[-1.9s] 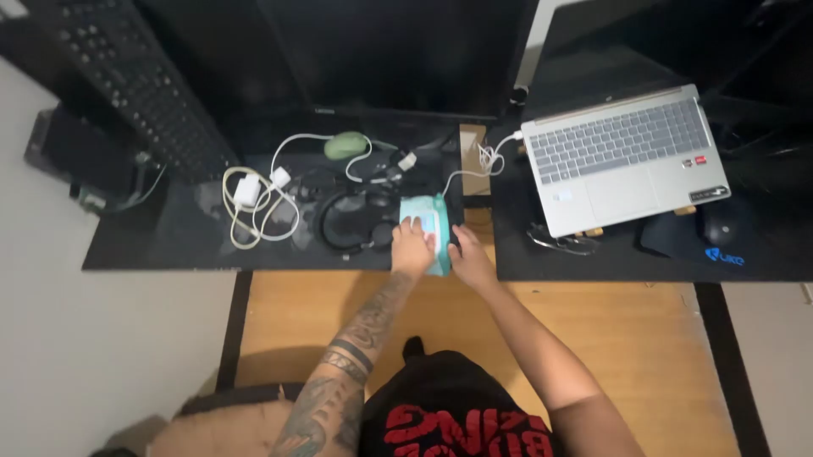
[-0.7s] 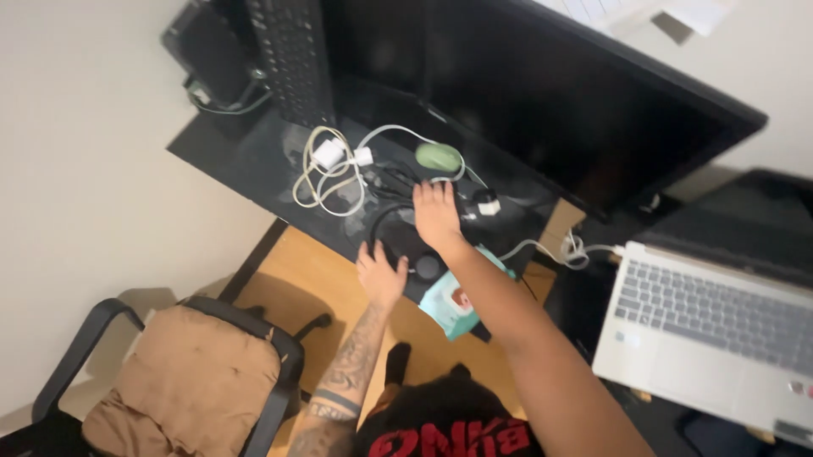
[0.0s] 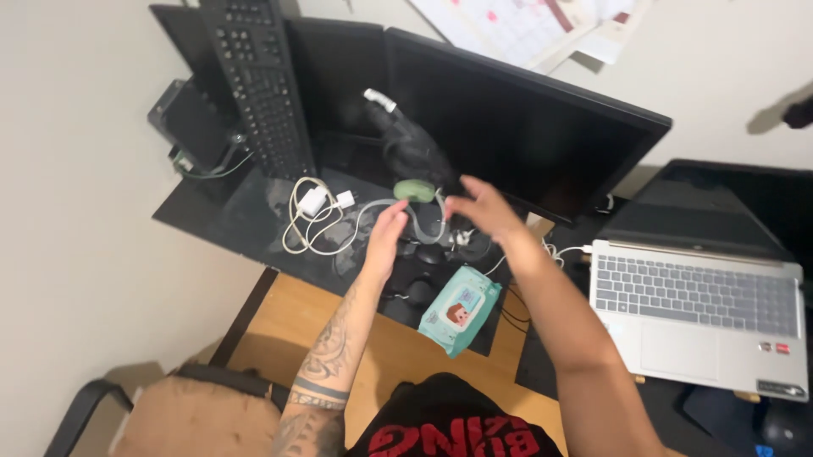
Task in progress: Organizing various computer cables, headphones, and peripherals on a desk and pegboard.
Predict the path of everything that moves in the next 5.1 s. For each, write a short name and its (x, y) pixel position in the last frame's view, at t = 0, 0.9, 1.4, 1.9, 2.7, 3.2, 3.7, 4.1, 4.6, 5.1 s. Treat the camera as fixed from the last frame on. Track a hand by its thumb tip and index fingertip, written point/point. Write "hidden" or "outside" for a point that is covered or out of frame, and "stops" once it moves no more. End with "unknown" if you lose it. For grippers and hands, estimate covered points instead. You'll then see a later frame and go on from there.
black power adapter with bundled cord: (417, 155) (423, 224) (492, 240) (459, 251) (528, 266) outside outside outside outside outside
left hand: (402, 216)/(406, 203) (440, 259)/(440, 255) (448, 249)/(453, 229) (464, 223)/(447, 216) (483, 220)/(482, 232) (795, 168)/(789, 89) outside outside (765, 237)/(772, 178) (491, 269)/(479, 240)
right hand: (446, 200)/(443, 192) (436, 255)/(434, 205) (463, 250)/(483, 216) (452, 253)/(462, 219) (490, 278)/(495, 237) outside outside outside outside (495, 241)/(526, 187)

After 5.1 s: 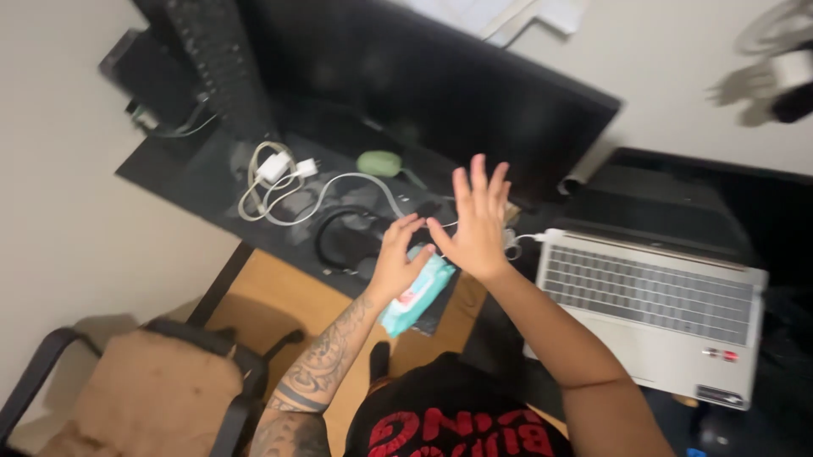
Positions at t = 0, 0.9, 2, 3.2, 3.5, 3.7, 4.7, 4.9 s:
white charger with beige cable: (269, 171) (296, 166) (422, 221) (489, 206) (412, 271) (471, 265) (437, 250) (437, 255)
left hand: (432, 250)/(422, 221) (283, 172)/(283, 175) (404, 220)/(405, 221) (426, 221)/(429, 224) (444, 213)/(450, 211) (429, 228)/(433, 235) (435, 239)/(439, 239) (437, 234)/(438, 222)
right hand: (431, 222)/(460, 167) (394, 243)/(402, 207) (447, 220)/(438, 146) (493, 218)/(524, 143) (428, 275)/(411, 244) (478, 268)/(483, 228) (449, 236)/(445, 238) (455, 233)/(450, 242)

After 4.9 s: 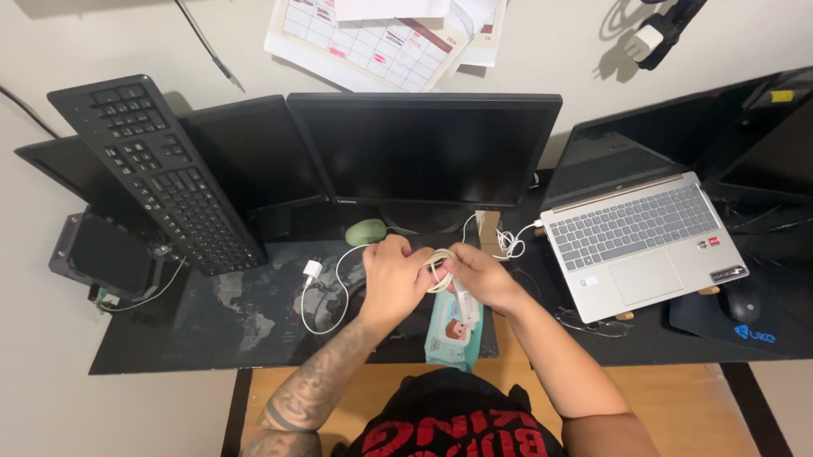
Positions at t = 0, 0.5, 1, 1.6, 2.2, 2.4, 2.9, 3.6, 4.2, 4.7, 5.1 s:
white charger with beige cable: (451, 282) (449, 281) (464, 276) (436, 265) (483, 272) (539, 192) outside outside hidden hidden hidden
white charger with white cable: (313, 272) (313, 272) (313, 272) (313, 272) (313, 272) (313, 272) (313, 272) (313, 272) (313, 272) (319, 276) (383, 274)
left hand: (435, 267)/(430, 256) (380, 240)/(428, 270) (399, 274)/(412, 275) (422, 252)/(419, 249) (470, 298)/(477, 270) (478, 283)/(487, 247) (488, 269)/(485, 245) (482, 258)/(477, 237) (386, 319)/(369, 313) (342, 308)/(340, 310) (380, 250)/(379, 245)
right hand: (445, 259)/(443, 269) (444, 265)/(438, 267) (465, 253)/(460, 257) (440, 259)/(434, 260) (495, 242)/(476, 235) (556, 172)/(546, 158) outside outside (432, 261)/(432, 218) (418, 317)/(411, 287) (376, 321)/(375, 313)

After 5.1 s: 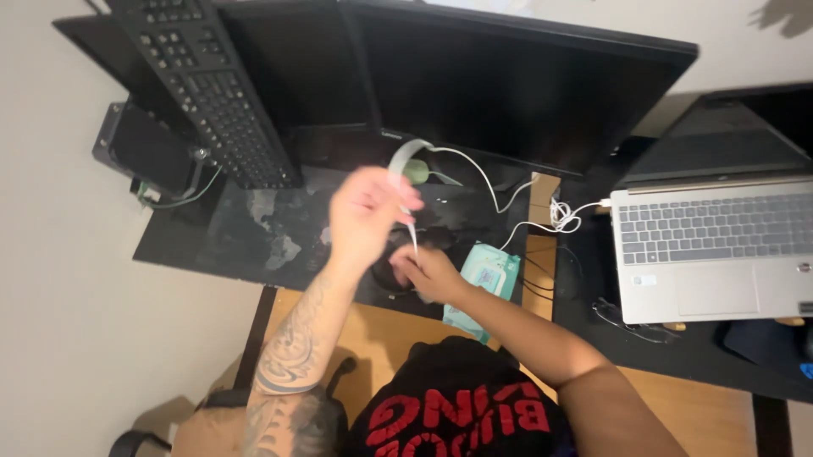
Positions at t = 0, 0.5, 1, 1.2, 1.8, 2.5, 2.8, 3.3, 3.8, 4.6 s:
white charger with white cable: (409, 222) (573, 291) (644, 350) (633, 300) (647, 333) (742, 310) (729, 308) (725, 333) (653, 301) (615, 249)
left hand: (410, 195)/(410, 189) (466, 297)/(461, 290) (517, 273)/(522, 263) (523, 293)/(532, 288) (576, 254)/(580, 247) (570, 264)/(600, 254) (578, 257)/(579, 218) (589, 289)/(638, 262) (553, 255)/(571, 244) (540, 262)/(533, 252)
right hand: (395, 268)/(396, 260) (547, 281)/(556, 217) (624, 314)/(612, 334) (595, 272)/(548, 256) (561, 325)/(538, 339) (682, 281)/(649, 312) (659, 246)/(656, 287) (618, 268)/(618, 309) (568, 262)/(560, 292) (555, 217)/(548, 224)

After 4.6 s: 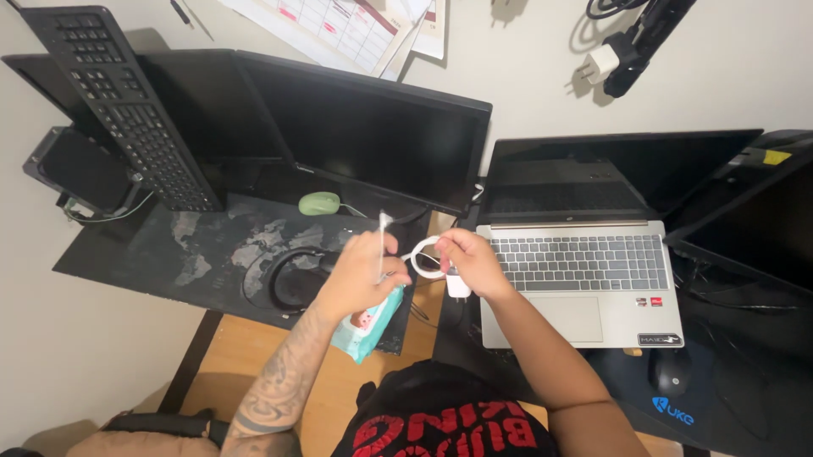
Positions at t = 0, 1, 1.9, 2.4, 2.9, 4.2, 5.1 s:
white charger with white cable: (445, 268) (408, 276) (431, 256) (414, 263) (413, 270) outside hidden
left hand: (408, 282)/(405, 274) (394, 251)/(400, 251) (392, 276)/(405, 258) (398, 253)/(398, 249) (394, 260)/(394, 254) (389, 223)/(398, 215) (416, 265)/(417, 258)
right hand: (439, 244)/(434, 250) (415, 255)/(400, 263) (437, 234)/(428, 239) (419, 252)/(411, 253) (417, 246)/(412, 251) outside (427, 292)/(427, 276)

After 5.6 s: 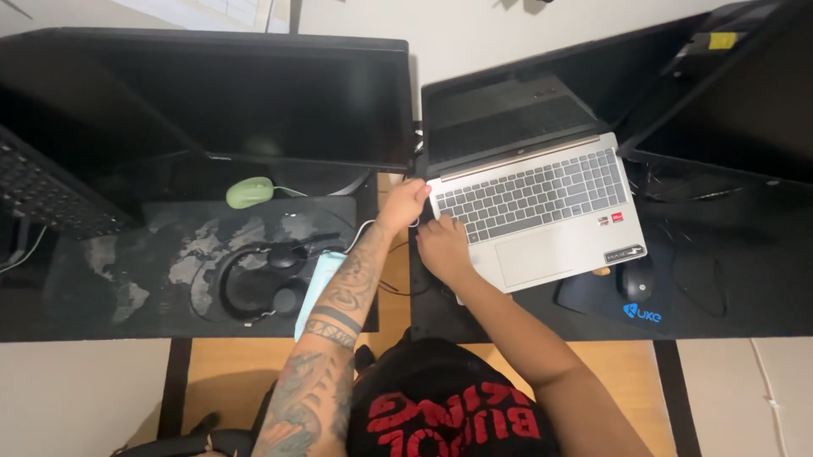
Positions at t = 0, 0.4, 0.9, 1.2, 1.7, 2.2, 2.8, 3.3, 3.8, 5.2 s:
white USB cable: (413, 220) (379, 211) (301, 217) (294, 247) (332, 245) (327, 245) (241, 234) (329, 259) (340, 239) (381, 180)
left hand: (431, 186)/(424, 191) (374, 177)/(376, 182) (221, 193)/(235, 189) (217, 222)/(235, 215) (337, 251)/(341, 244) (335, 247)/(344, 247) (225, 237)/(236, 239) (327, 254)/(337, 252) (312, 254)/(318, 252) (188, 244)/(187, 245)
right hand: (418, 237)/(421, 231) (413, 236)/(417, 213) (323, 244)/(316, 220) (328, 242)/(325, 246) (362, 228)/(361, 234) (346, 246)/(349, 234) (360, 287)/(351, 291) (338, 239)/(337, 240) (401, 212)/(370, 199) (510, 135)/(504, 152)

